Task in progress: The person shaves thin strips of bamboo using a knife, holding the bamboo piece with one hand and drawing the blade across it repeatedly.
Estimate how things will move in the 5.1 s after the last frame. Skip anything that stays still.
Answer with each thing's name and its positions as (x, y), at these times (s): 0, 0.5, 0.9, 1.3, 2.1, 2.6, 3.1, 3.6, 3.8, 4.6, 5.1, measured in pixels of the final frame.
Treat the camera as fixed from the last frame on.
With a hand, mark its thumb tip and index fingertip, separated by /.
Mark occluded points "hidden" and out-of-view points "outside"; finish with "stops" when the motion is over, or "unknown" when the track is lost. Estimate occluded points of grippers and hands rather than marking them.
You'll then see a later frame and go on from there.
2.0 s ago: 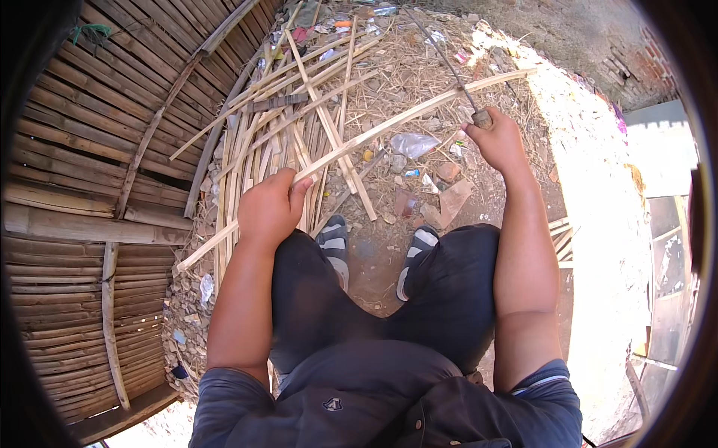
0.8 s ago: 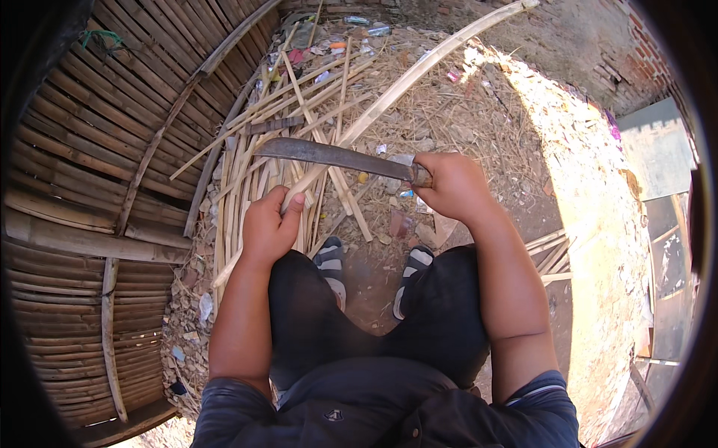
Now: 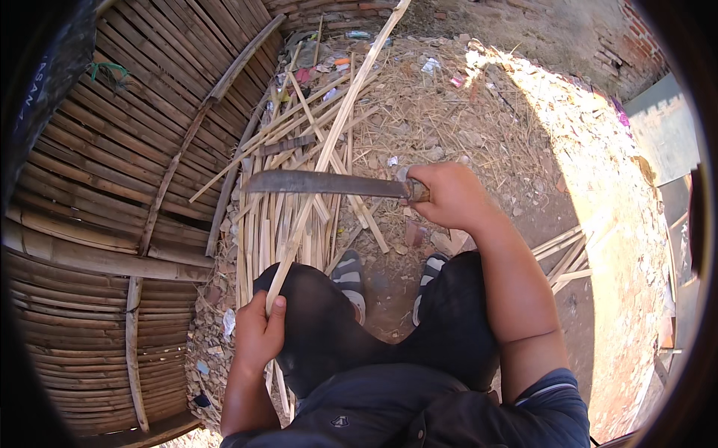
machete with wooden handle: (340, 184) (360, 145) (336, 225) (367, 143) (332, 236) (333, 238) (327, 214) (346, 157) (326, 225) (410, 109) (423, 85)
long pale bamboo strip: (320, 170) (340, 198) (327, 201) (337, 226) (340, 218) (337, 213) (330, 199) (320, 198) (316, 207) (299, 219) (285, 208)
left hand: (284, 297)/(274, 313) (292, 313)/(284, 321) (291, 309)/(284, 321) (300, 311)/(286, 319) (297, 315)/(285, 321) (298, 312)/(287, 320) (294, 311)/(285, 320) (264, 342)/(258, 348) (253, 343)/(246, 349) (235, 356)/(228, 361) (228, 355)/(223, 359)
right hand: (419, 205)/(417, 186) (423, 184)/(427, 168) (411, 222)/(409, 203) (423, 190)/(428, 174) (403, 231)/(406, 212) (402, 240)/(400, 218) (402, 226)/(401, 206) (411, 196)/(420, 181) (402, 218)/(409, 204) (441, 163)/(454, 153) (445, 150)/(460, 141)

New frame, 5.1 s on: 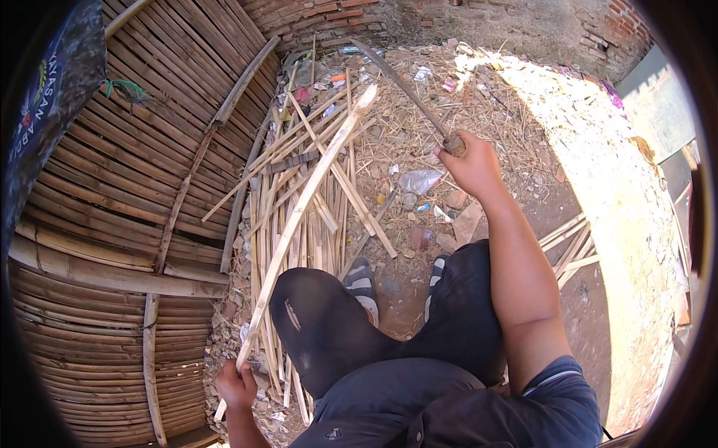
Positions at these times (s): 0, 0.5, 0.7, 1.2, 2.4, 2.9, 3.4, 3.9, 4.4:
machete with wooden handle: (409, 94) (411, 98) (436, 84) (385, 127) (393, 116) (411, 106) (337, 193) (320, 256) (319, 260)
long pale bamboo strip: (294, 221) (314, 239) (312, 235) (309, 233) (335, 227) (330, 227) (316, 219) (316, 213) (331, 212)
left hand: (246, 362)/(241, 368) (248, 366)/(240, 371) (252, 365)/(244, 371) (249, 364)/(242, 370) (258, 353)/(253, 357) (262, 347)/(257, 354) (270, 341)/(264, 347) (276, 338)/(269, 349) (296, 341)/(285, 346)
right hand: (436, 152)/(450, 143) (439, 156)/(449, 142) (450, 148)/(462, 134) (433, 172)/(437, 154) (438, 161)/(449, 155) (436, 161)/(445, 154) (404, 211)/(410, 194) (399, 235)/(393, 219) (396, 238)/(392, 224)

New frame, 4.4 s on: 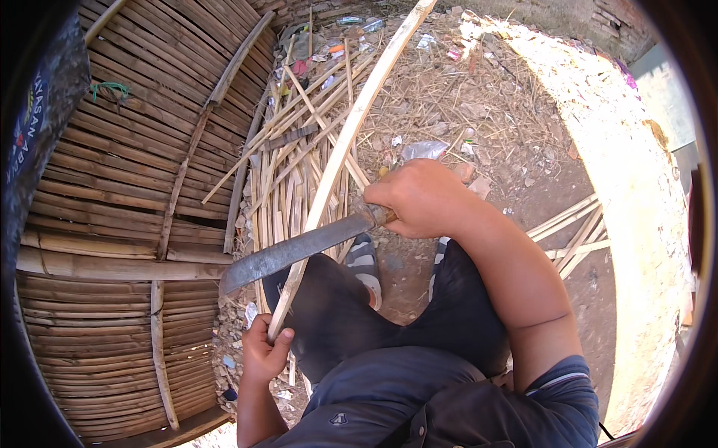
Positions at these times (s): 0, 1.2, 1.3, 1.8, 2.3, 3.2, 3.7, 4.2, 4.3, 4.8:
machete with wooden handle: (309, 243) (343, 142) (393, 78) (380, 90) (338, 162) (355, 100) (353, 108) (330, 172) (325, 166) (334, 144)
long pale bamboo strip: (324, 189) (315, 212) (313, 215) (315, 210) (322, 204) (325, 180) (315, 184) (313, 189) (311, 185) (307, 183)
left hand: (291, 326)/(280, 330) (263, 344)/(251, 348) (259, 344)/(247, 350) (262, 346)/(251, 349) (265, 341)/(259, 348) (286, 321)/(278, 331) (275, 316)/(263, 321) (277, 309)/(265, 315) stops
right hand: (391, 218)/(387, 203) (424, 155)/(429, 136) (440, 133)/(449, 117) (435, 140)/(440, 122) (419, 169)/(416, 150) (417, 156)/(420, 135) (420, 155)/(424, 139) (405, 192)/(406, 169) (404, 190)/(405, 169) (405, 177)/(413, 160)

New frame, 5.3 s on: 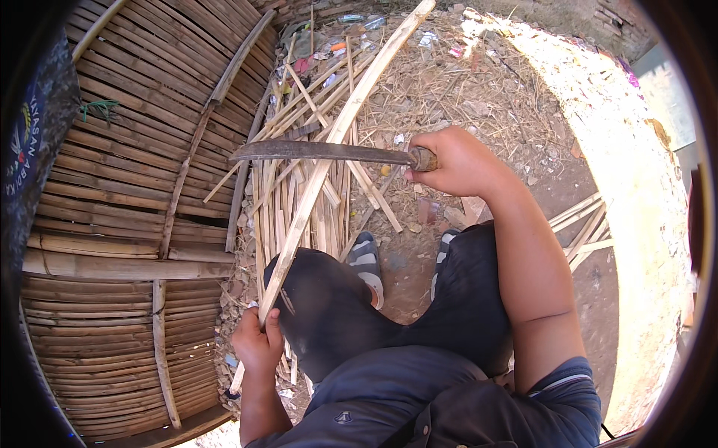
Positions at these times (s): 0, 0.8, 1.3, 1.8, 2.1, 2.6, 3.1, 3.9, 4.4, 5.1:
machete with wooden handle: (334, 151) (321, 214) (326, 171) (346, 124) (330, 180) (318, 205) (348, 123) (401, 63) (372, 88) (384, 70)
long pale bamboo strip: (315, 185) (335, 185) (331, 189) (324, 185) (321, 191) (347, 184) (355, 189) (337, 194) (332, 190) (330, 186)
left hand: (275, 309)/(264, 315) (278, 311)/(267, 316) (276, 314)/(264, 319) (266, 309)/(256, 314) (266, 306)/(258, 310) (271, 307)/(260, 316) (266, 318)/(257, 331) (256, 331)/(253, 348) (260, 332)/(262, 351) (252, 335)/(255, 352)
right hand: (409, 182)/(414, 162) (399, 205)/(401, 183) (405, 187)/(407, 166) (426, 156)/(430, 136) (415, 183)/(414, 164) (405, 198)/(402, 178) (421, 156)/(425, 132) (441, 124)/(449, 108) (429, 137)/(442, 121) (432, 130)/(441, 118)

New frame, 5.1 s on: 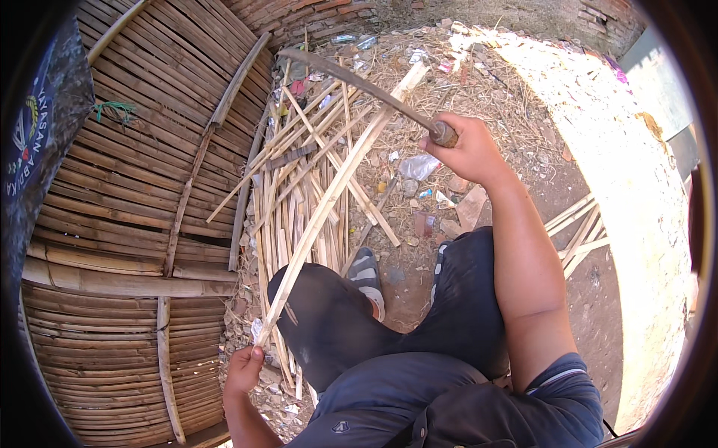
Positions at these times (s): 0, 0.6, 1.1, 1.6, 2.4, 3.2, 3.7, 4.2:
machete with wooden handle: (375, 91) (358, 124) (315, 201) (313, 186) (318, 271) (324, 164) (337, 138) (329, 146)
long pale bamboo strip: (329, 203) (323, 206) (325, 184) (313, 175) (335, 192) (319, 192) (325, 199) (319, 194)
left hand: (256, 347)/(260, 365) (257, 349)/(260, 368) (283, 325)/(288, 340) (289, 318)/(303, 337) (304, 321)/(314, 345) (279, 315)/(276, 326) (277, 315)/(269, 324) (289, 330)/(292, 348)
right hand: (421, 145)/(430, 134) (422, 154)/(427, 137) (396, 198)/(396, 181) (393, 197)/(399, 181) (383, 246)/(379, 226) (397, 187)/(402, 168) (404, 175)/(408, 153) (400, 179)/(405, 160)

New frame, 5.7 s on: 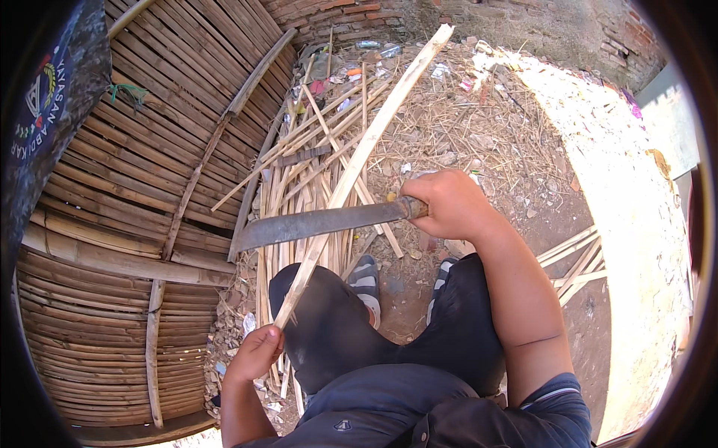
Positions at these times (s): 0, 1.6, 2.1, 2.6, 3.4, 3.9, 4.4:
machete with wooden handle: (334, 220) (380, 140) (383, 141) (380, 136) (385, 137) (387, 137) (376, 131)
long pale bamboo strip: (339, 198) (362, 223) (363, 222) (367, 219) (366, 223) (368, 223) (351, 228)
left hand: (274, 328)/(280, 350) (301, 324)/(287, 316) unknown
right hand: (412, 216)/(411, 199) (378, 214)/(378, 203) (380, 210)/(380, 200) (383, 215)/(384, 203) (385, 213)/(385, 202) (387, 212)/(388, 201) (377, 205)/(379, 193)

